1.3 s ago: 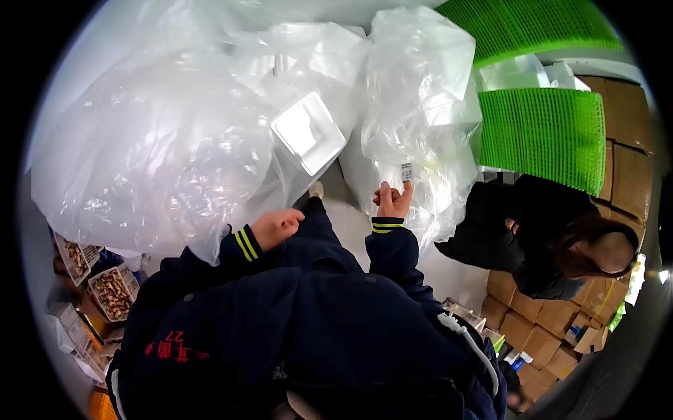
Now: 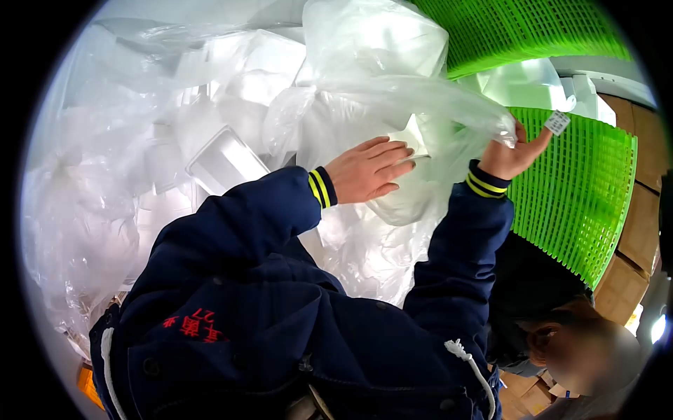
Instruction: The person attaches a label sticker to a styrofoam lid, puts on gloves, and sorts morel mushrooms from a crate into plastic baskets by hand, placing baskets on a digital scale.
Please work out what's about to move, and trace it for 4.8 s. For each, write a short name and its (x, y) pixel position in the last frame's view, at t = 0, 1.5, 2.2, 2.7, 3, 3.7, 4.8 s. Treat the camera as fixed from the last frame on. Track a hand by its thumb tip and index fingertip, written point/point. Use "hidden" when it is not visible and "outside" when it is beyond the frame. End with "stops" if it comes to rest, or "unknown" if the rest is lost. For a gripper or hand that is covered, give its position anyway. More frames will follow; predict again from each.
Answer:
small white label sticker: (556, 123) (515, 113) (150, 186) (298, 309) (394, 344) (473, 369) (499, 353)
clear plastic bag of foam boxes: (384, 147) (369, 136) (369, 136) (369, 136) (369, 136) hidden hidden
large crumpled clear plastic bag: (147, 157) (147, 157) (133, 184) (138, 160) (138, 160) hidden hidden
left hand: (388, 180)/(400, 166) (207, 206)/(202, 191) (125, 242)/(121, 232) (204, 283)/(206, 281) (298, 306)/(298, 304) (447, 339)/(446, 338) (481, 339)/(480, 338)
right hand: (504, 118)/(555, 129) (404, 136)/(496, 107) (157, 237)/(166, 190) (301, 322)/(302, 313) (394, 351)/(392, 345) (468, 372)/(469, 368) (498, 355)/(497, 355)

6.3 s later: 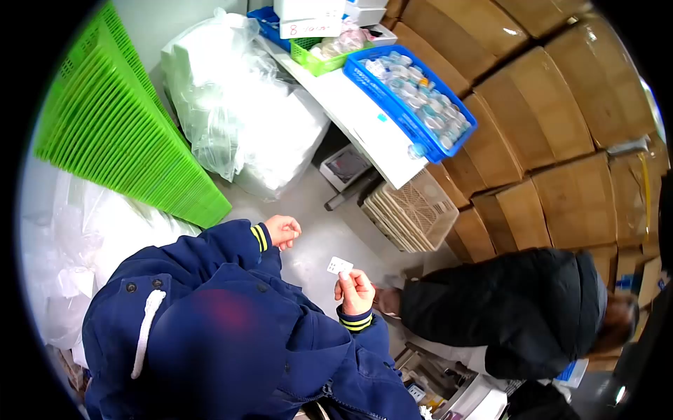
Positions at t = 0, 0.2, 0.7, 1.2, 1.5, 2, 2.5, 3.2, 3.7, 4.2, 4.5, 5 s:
small white label sticker: (340, 267) (346, 202) (342, 138) (291, 102) (290, 94) (296, 100) (298, 88) (391, 262) (372, 402) outside outside outside
white styrofoam box with lid: hidden hidden hidden hidden hidden (241, 90) (219, 47) (362, 148) (357, 335) (296, 375) (248, 389) (207, 406)
clear plastic bag of foam boxes: (216, 89) (216, 89) (216, 89) (217, 53) (216, 53) (218, 59) (225, 17) stops
left hand: (297, 233)/(299, 233) (292, 182)/(294, 182) (254, 105)/(252, 99) (216, 93)/(220, 109) (226, 84)/(230, 100) (234, 79)/(237, 83) (211, 21)/(214, 24) (362, 112)/(373, 121) (397, 326)/(399, 324) (342, 398)/(344, 397) outside outside
right hand: (344, 272)/(341, 273) (352, 209)/(347, 211) (349, 139)/(346, 143) (296, 101)/(293, 105) (295, 93)/(292, 96) (301, 99)/(298, 103) (303, 88)/(299, 92) (388, 269)/(384, 268) (367, 404)/(365, 405) outside outside outside

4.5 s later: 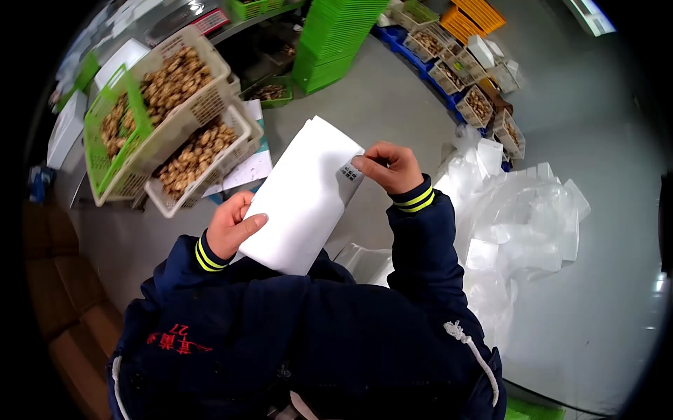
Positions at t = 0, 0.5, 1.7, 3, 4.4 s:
small white label sticker: (351, 170) (436, 114) outside hidden hidden
white styrofoam box with lid: (303, 194) (371, 143) (314, 28) outside outside
left hand: (263, 216)/(260, 210) (378, 126)/(372, 122) outside outside (290, 49)/(281, 54)
right hand: (358, 163)/(363, 167) (435, 115)/(442, 116) outside outside (320, 16)/(313, 20)

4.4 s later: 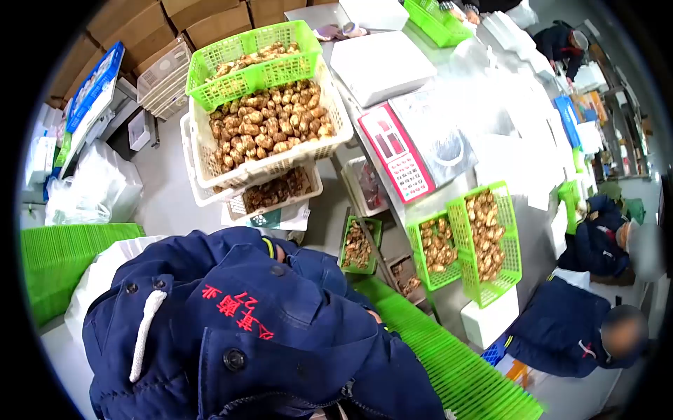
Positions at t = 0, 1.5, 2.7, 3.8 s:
left hand: (275, 272)/(281, 261) (241, 67)/(243, 44) (339, 268)/(354, 264) (325, 304)/(330, 296)
right hand: (352, 326)/(352, 315) (346, 12)/(348, 12) (370, 298)/(373, 292) (348, 279)/(342, 279)

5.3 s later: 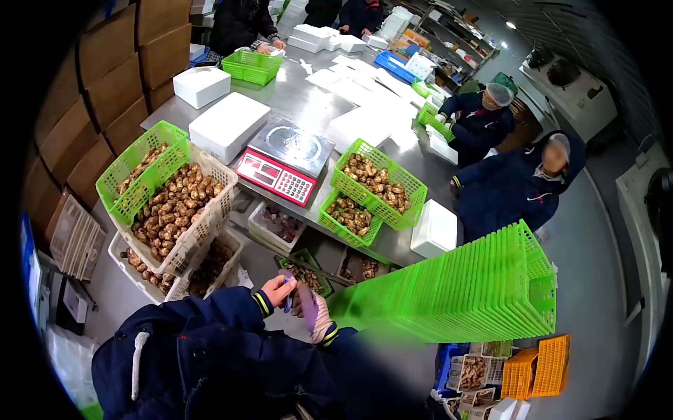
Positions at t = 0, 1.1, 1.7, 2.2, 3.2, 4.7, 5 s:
empty green plastic basket: (538, 278) (538, 278) (538, 278) hidden hidden (533, 281) (554, 274)
left hand: (292, 280)/(288, 288) (299, 283)/(303, 287) (288, 248)/(297, 242) (243, 241)/(245, 238) (168, 176)/(167, 171) (535, 248)/(532, 240) (547, 236)/(545, 232)
right hand: (303, 286)/(293, 296) (300, 306)/(306, 305) (292, 315)/(299, 318) (243, 317)/(253, 317) (261, 178)/(259, 185) (550, 306)/(546, 300) (571, 296)/(579, 293)

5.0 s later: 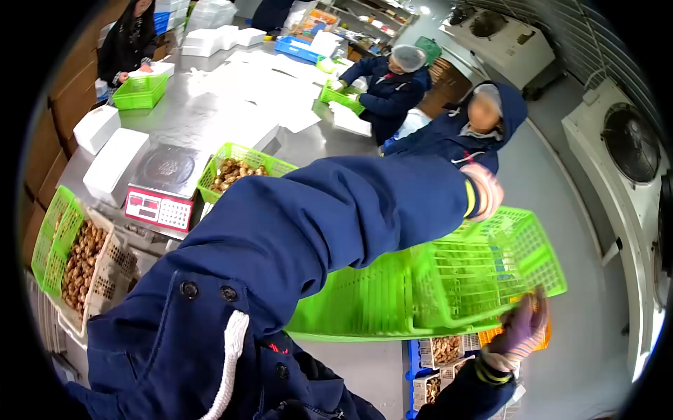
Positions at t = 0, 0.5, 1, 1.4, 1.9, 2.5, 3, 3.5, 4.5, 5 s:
empty green plastic basket: (492, 268) (314, 47) (156, 137) (161, 147) (163, 151) (157, 158) stops
left hand: (475, 212)/(472, 207) (270, 100)/(270, 108) (134, 180)/(135, 179) (85, 193)/(88, 193) (76, 229)/(80, 227) (59, 271)/(61, 269) (52, 259)/(54, 258) (81, 267)/(81, 261) (65, 293)/(63, 288) (63, 284)/(64, 289)
right hand: (522, 301)/(536, 290) (357, 295)/(385, 250) (184, 177)/(187, 172) (189, 156)/(198, 145) (161, 172)/(162, 166) (127, 173)/(125, 168) (87, 248)/(83, 243) (78, 239)/(79, 233) (87, 271)/(85, 270) (87, 250)/(82, 253)

